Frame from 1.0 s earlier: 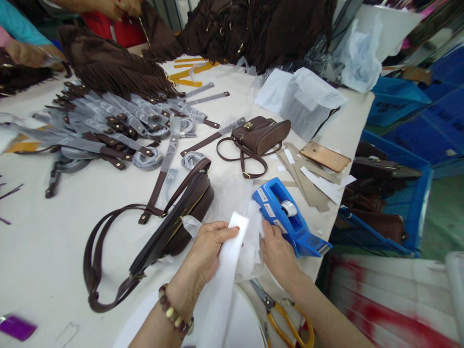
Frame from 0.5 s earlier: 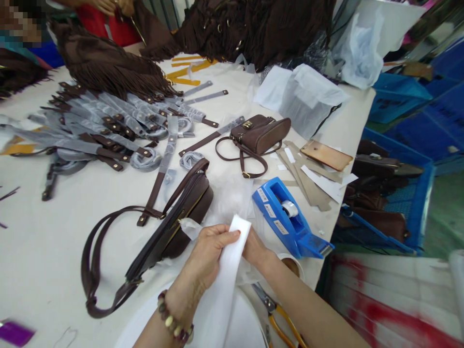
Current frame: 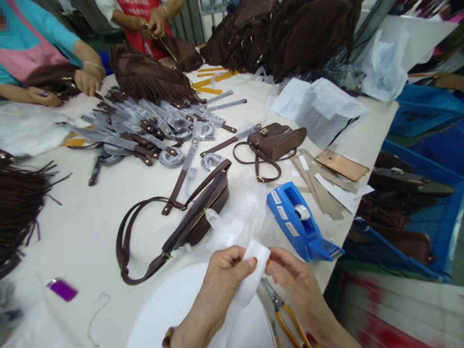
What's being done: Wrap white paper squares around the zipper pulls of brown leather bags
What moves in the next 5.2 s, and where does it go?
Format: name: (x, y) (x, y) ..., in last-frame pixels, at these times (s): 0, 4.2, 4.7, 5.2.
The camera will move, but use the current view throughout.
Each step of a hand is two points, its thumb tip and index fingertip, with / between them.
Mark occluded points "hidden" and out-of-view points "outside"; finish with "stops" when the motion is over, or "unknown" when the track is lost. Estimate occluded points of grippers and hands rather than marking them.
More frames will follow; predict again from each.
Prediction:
yellow-handled scissors: (283, 314) (303, 312) (301, 278) (309, 319)
left hand: (261, 258)/(259, 264) (259, 265)/(257, 272) (258, 275)/(256, 282) (261, 271)/(258, 277)
right hand: (268, 260)/(261, 257) (287, 296)/(282, 299) (282, 261)/(283, 260) (298, 340)/(292, 317)

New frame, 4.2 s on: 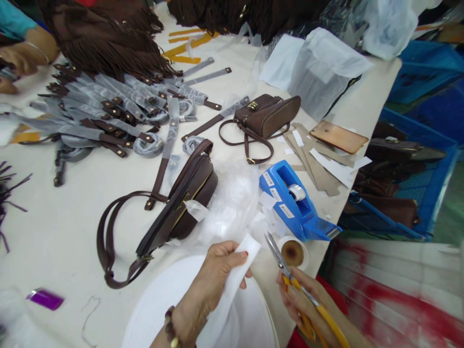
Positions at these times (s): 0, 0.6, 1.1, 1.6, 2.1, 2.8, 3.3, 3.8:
folded white paper strip: (236, 275) (245, 273) (247, 267) (245, 268) (241, 269) (237, 293) (246, 279) (247, 270)
yellow-handled scissors: (299, 292) (296, 260) (305, 299) (299, 292) (296, 286) (301, 280) (296, 254) (306, 299)
left hand: (251, 254)/(249, 260) (250, 265)/(249, 271) (253, 260)/(251, 266) (255, 258)/(251, 259) (253, 256)/(249, 256) (257, 264)/(254, 272) (254, 273)/(248, 278) (255, 263)/(250, 269)
right hand: (281, 283)/(277, 283) (275, 247)/(277, 245) (294, 326)/(287, 302) (273, 289)/(282, 295) (270, 281)/(274, 290) (277, 281)/(278, 274) (273, 249)/(278, 242) (295, 328)/(288, 301)

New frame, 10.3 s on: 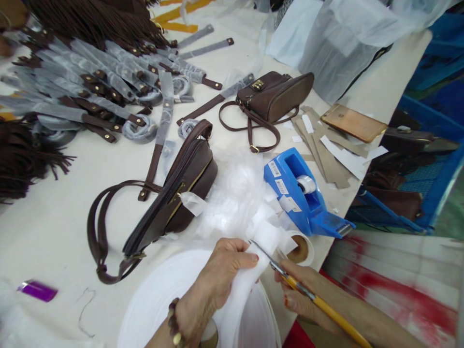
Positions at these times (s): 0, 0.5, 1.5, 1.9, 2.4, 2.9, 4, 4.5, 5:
folded white paper strip: (244, 276) (238, 278) (244, 272) (250, 270) (251, 272) (244, 275) (251, 299) (247, 276) (249, 264)
yellow-handled scissors: (299, 287) (300, 285) (313, 262) (308, 302) (306, 297) hidden (298, 274) (304, 255) (307, 303)
left hand: (263, 261)/(259, 258) (258, 258)/(256, 256) (253, 265)/(252, 269) (258, 264)/(257, 267) (264, 262)/(261, 267) (261, 264)/(259, 261) (263, 273)/(258, 270) (253, 274)/(253, 281) (254, 262)/(255, 267)
right hand: (282, 301)/(274, 284) (277, 280)/(282, 289) (282, 261)/(282, 249) outside/(278, 302) (294, 337)/(271, 284) unknown

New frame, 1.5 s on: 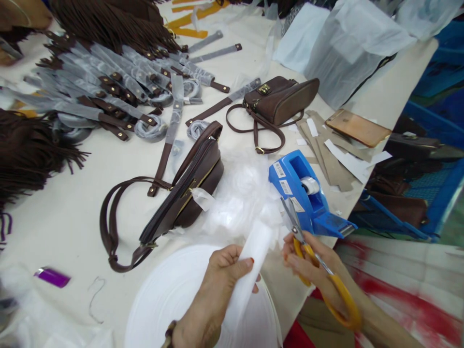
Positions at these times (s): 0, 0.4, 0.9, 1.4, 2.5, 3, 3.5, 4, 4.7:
folded white paper strip: (249, 266) (254, 264) (255, 266) (249, 269) (255, 291) (252, 270) (254, 258) (253, 259) (251, 264)
yellow-handled scissors: (315, 259) (311, 295) (308, 290) hidden (301, 269) (307, 251) (310, 295) (310, 294) (303, 291)
left hand: (258, 259)/(256, 264) (263, 258)/(262, 262) (268, 258)/(265, 262) (265, 259)/(263, 256) (267, 266)/(263, 264) (257, 268)/(257, 275) (259, 256)/(259, 262) (260, 254)/(259, 261) (264, 257)/(264, 260)
right hand: (286, 257)/(286, 247) (300, 338)/(281, 295) (297, 326)/(275, 278) unknown

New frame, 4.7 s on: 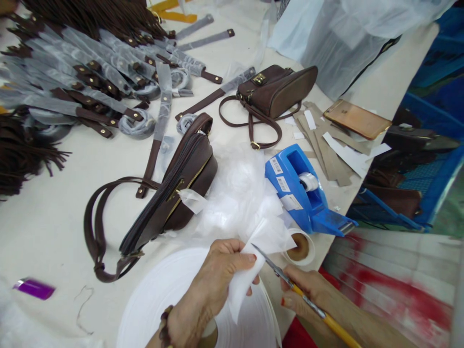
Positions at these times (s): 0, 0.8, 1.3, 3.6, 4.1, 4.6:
folded white paper strip: (246, 269) (238, 271) (229, 299) (279, 287) outside outside
yellow-handled scissors: (302, 295) (303, 288) (294, 296) (329, 325) outside outside
left hand: (261, 261)/(261, 263) (256, 252)/(256, 256) (223, 303)/(225, 296) (279, 304)/(280, 302) outside outside
right hand: (275, 297)/(276, 297) (282, 290)/(285, 285) (266, 280)/(263, 279) (312, 337)/(298, 305) outside outside

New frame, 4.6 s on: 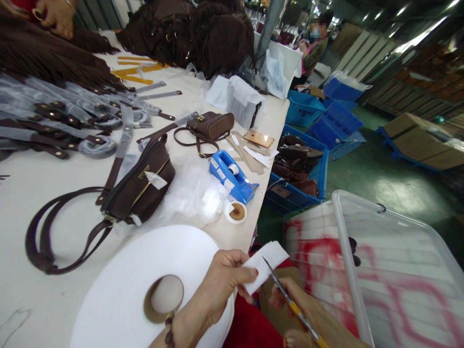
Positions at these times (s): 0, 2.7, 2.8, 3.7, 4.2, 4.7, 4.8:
folded white paper strip: (262, 267) (268, 286) (270, 286) (272, 290) (267, 293) (256, 292) (253, 291)
yellow-handled scissors: (293, 305) hidden hidden (304, 292) (296, 282) (297, 269) (302, 264)
small white paper scrap: hidden hidden hidden hidden (269, 276) (269, 266) (268, 253)
left hand: (259, 276)/(259, 276) (270, 295)/(268, 294) (272, 293)/(270, 292) (281, 296)/(287, 296) (271, 306)/(288, 302) (258, 301)/(269, 299) (253, 300)/(264, 298)

